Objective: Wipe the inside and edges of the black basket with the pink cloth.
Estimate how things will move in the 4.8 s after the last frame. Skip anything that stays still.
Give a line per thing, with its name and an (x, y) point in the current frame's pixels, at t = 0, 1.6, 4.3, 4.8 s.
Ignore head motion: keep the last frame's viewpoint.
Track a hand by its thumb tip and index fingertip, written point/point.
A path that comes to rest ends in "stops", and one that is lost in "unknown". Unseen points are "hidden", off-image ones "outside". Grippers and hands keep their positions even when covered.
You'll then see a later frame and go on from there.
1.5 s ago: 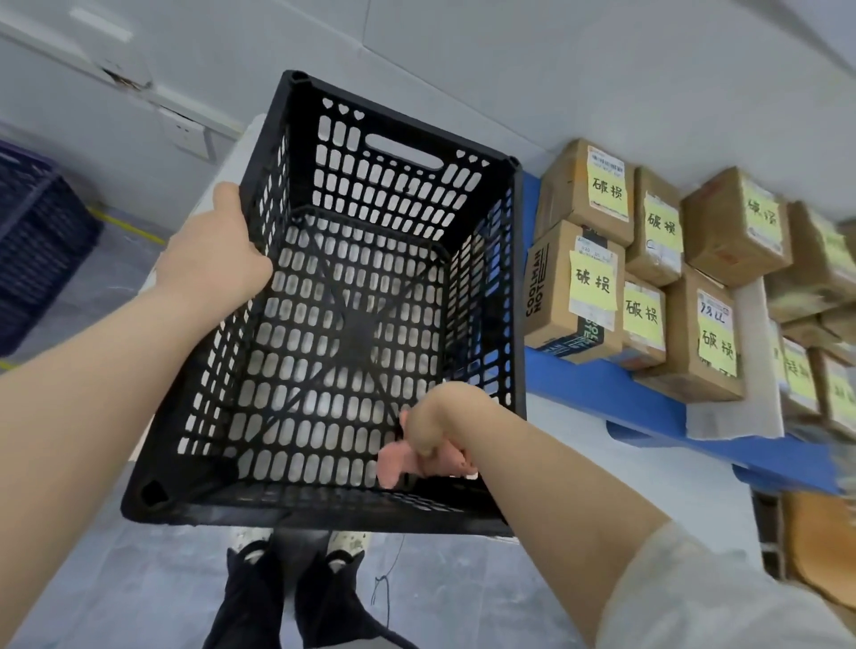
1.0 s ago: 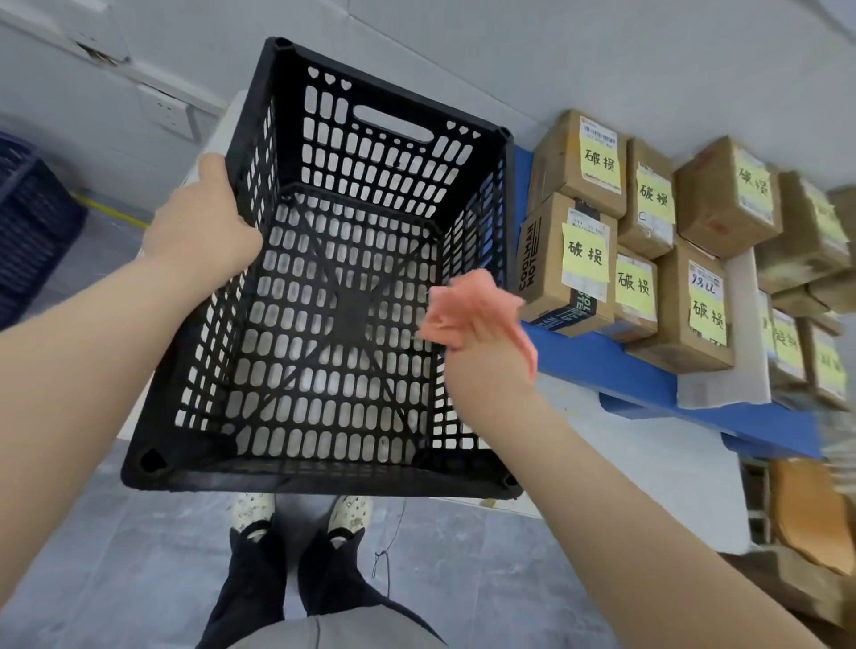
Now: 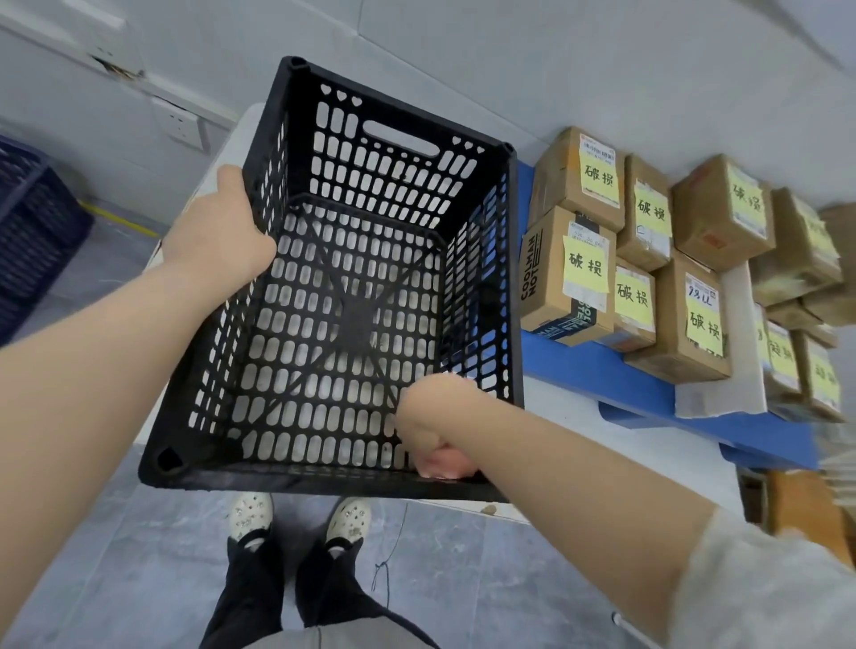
pink cloth: (445, 463) (471, 449) hidden hidden
left hand: (245, 231)/(236, 197) (245, 229)/(234, 192) (333, 391)/(319, 427) (333, 391)/(320, 420)
right hand: (429, 452)/(430, 452) (456, 424)/(457, 438) unknown

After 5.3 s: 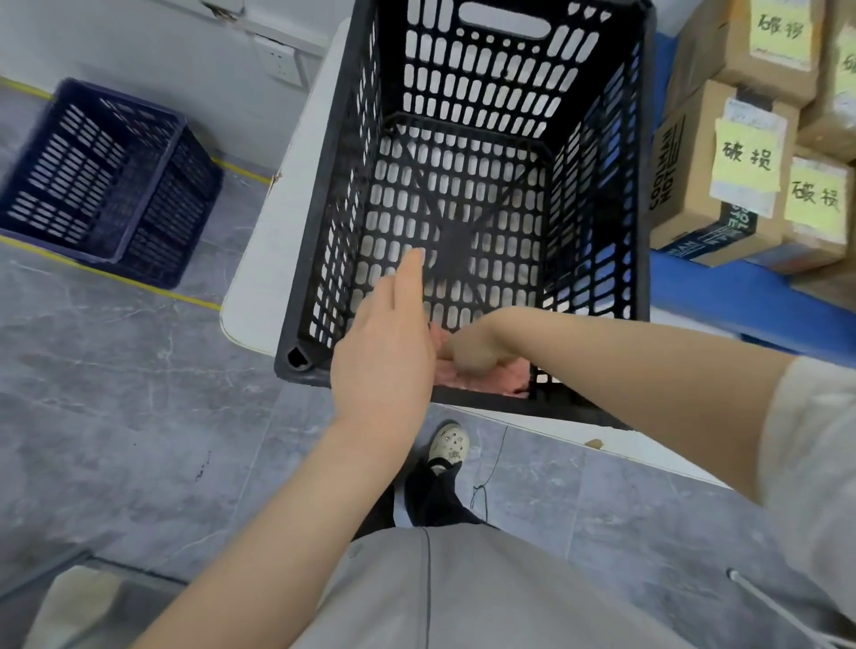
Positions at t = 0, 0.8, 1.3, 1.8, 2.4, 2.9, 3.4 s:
pink cloth: (479, 369) (425, 356) (420, 342) (397, 356) (376, 317) (412, 345) (385, 326)
black plastic basket: (461, 214) (461, 218) (463, 222) (443, 220) (449, 218) (447, 214) (458, 209)
left hand: (417, 308)/(406, 244) (303, 301)/(325, 266) (295, 303)/(316, 268) (277, 295)/(312, 266) (274, 289)/(311, 265) (285, 298)/(310, 263) (287, 299)/(313, 266)
right hand: (435, 390)/(453, 391) (403, 361)/(399, 346) (418, 328)/(392, 346) (338, 351)/(363, 368) (385, 313)/(354, 324) (351, 325)/(365, 332) (400, 332)/(356, 334)

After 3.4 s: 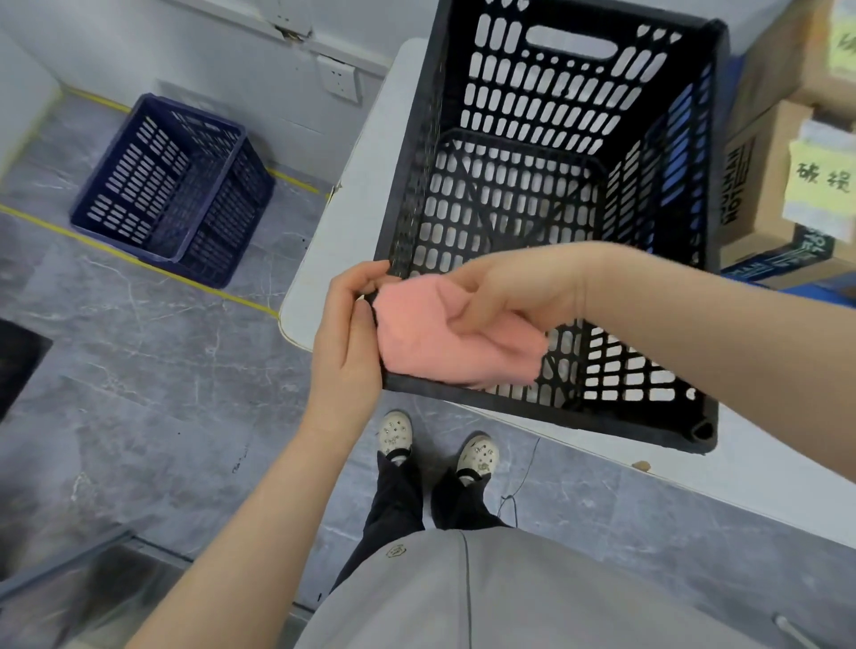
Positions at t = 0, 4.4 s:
pink cloth: (452, 335) (456, 267)
black plastic basket: (528, 225) (548, 232)
left hand: (359, 305)/(385, 274) (361, 283)/(391, 271)
right hand: (466, 341)/(425, 341) (500, 273)/(459, 259)

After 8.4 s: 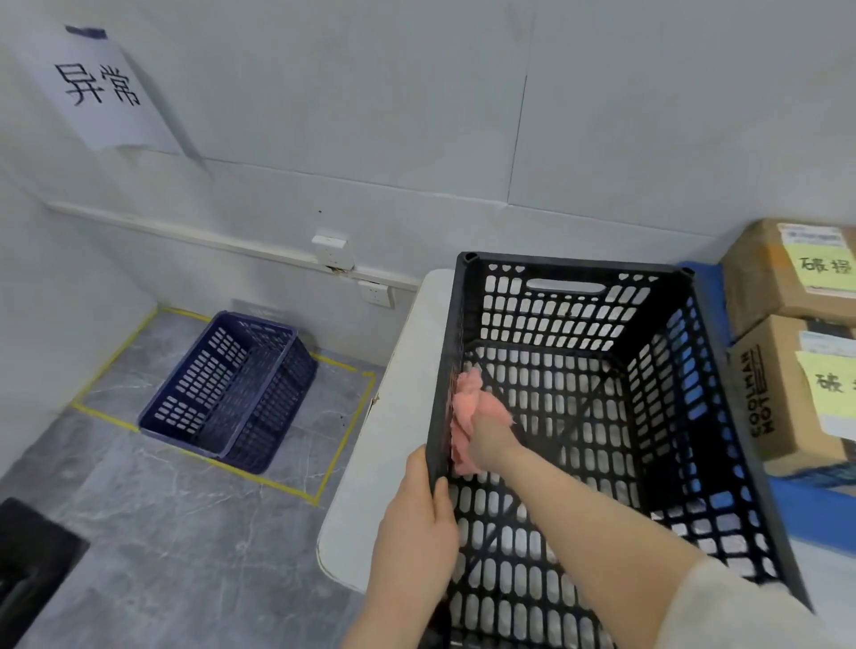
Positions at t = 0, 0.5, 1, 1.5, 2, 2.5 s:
pink cloth: hidden (481, 361) (461, 425) (460, 524) (456, 477) (468, 568)
black plastic basket: (568, 448) (570, 455) (567, 462) (565, 468) stops
left hand: (444, 478)/(447, 445) (442, 478)/(445, 448) (442, 475)/(450, 454) (416, 456)/(446, 459) (416, 450)/(461, 482) (418, 454)/(431, 446)

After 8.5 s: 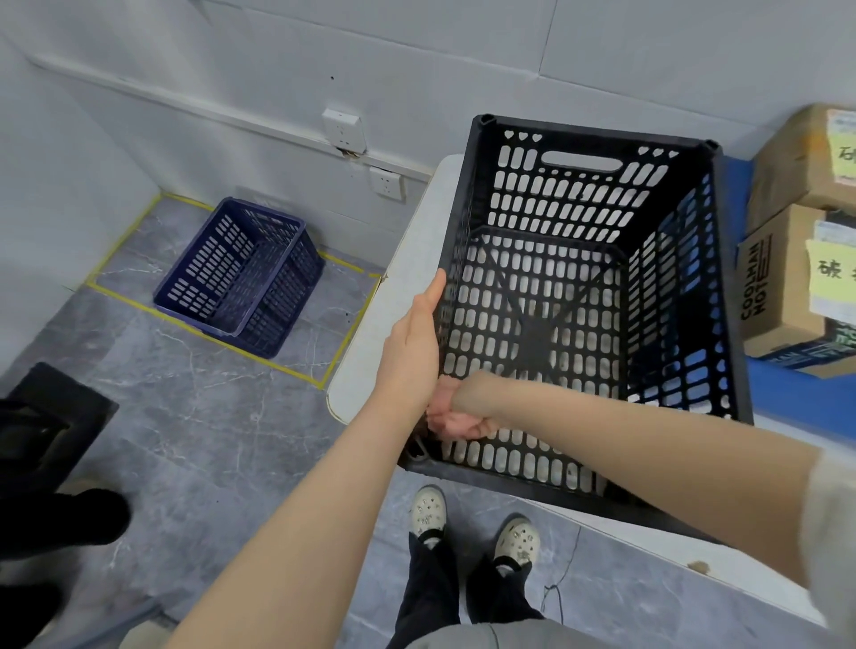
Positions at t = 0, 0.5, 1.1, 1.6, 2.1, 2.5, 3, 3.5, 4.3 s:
pink cloth: (452, 415) (445, 339) (446, 432) (445, 425) (453, 439) (481, 379) (532, 266) (566, 228) (516, 217)
black plastic basket: (556, 321) (554, 321) (559, 321) (555, 323) (560, 321) (564, 328) (562, 330) (561, 329) (559, 292)
left hand: (417, 291)/(446, 267) (416, 294)/(447, 273) (417, 297)/(449, 268) (416, 297)/(449, 272) (425, 287)/(450, 265) (448, 301)/(447, 272) (479, 261)/(472, 206) (469, 248)/(501, 177) (458, 261)/(487, 213)
right hand: (437, 421)/(429, 416) (457, 356)/(436, 348) (452, 449)/(446, 453) (439, 416)/(444, 423) (458, 448)/(451, 453) (491, 362)/(493, 365) (560, 259)/(559, 261) (587, 222)/(582, 229) (492, 252)/(508, 199)

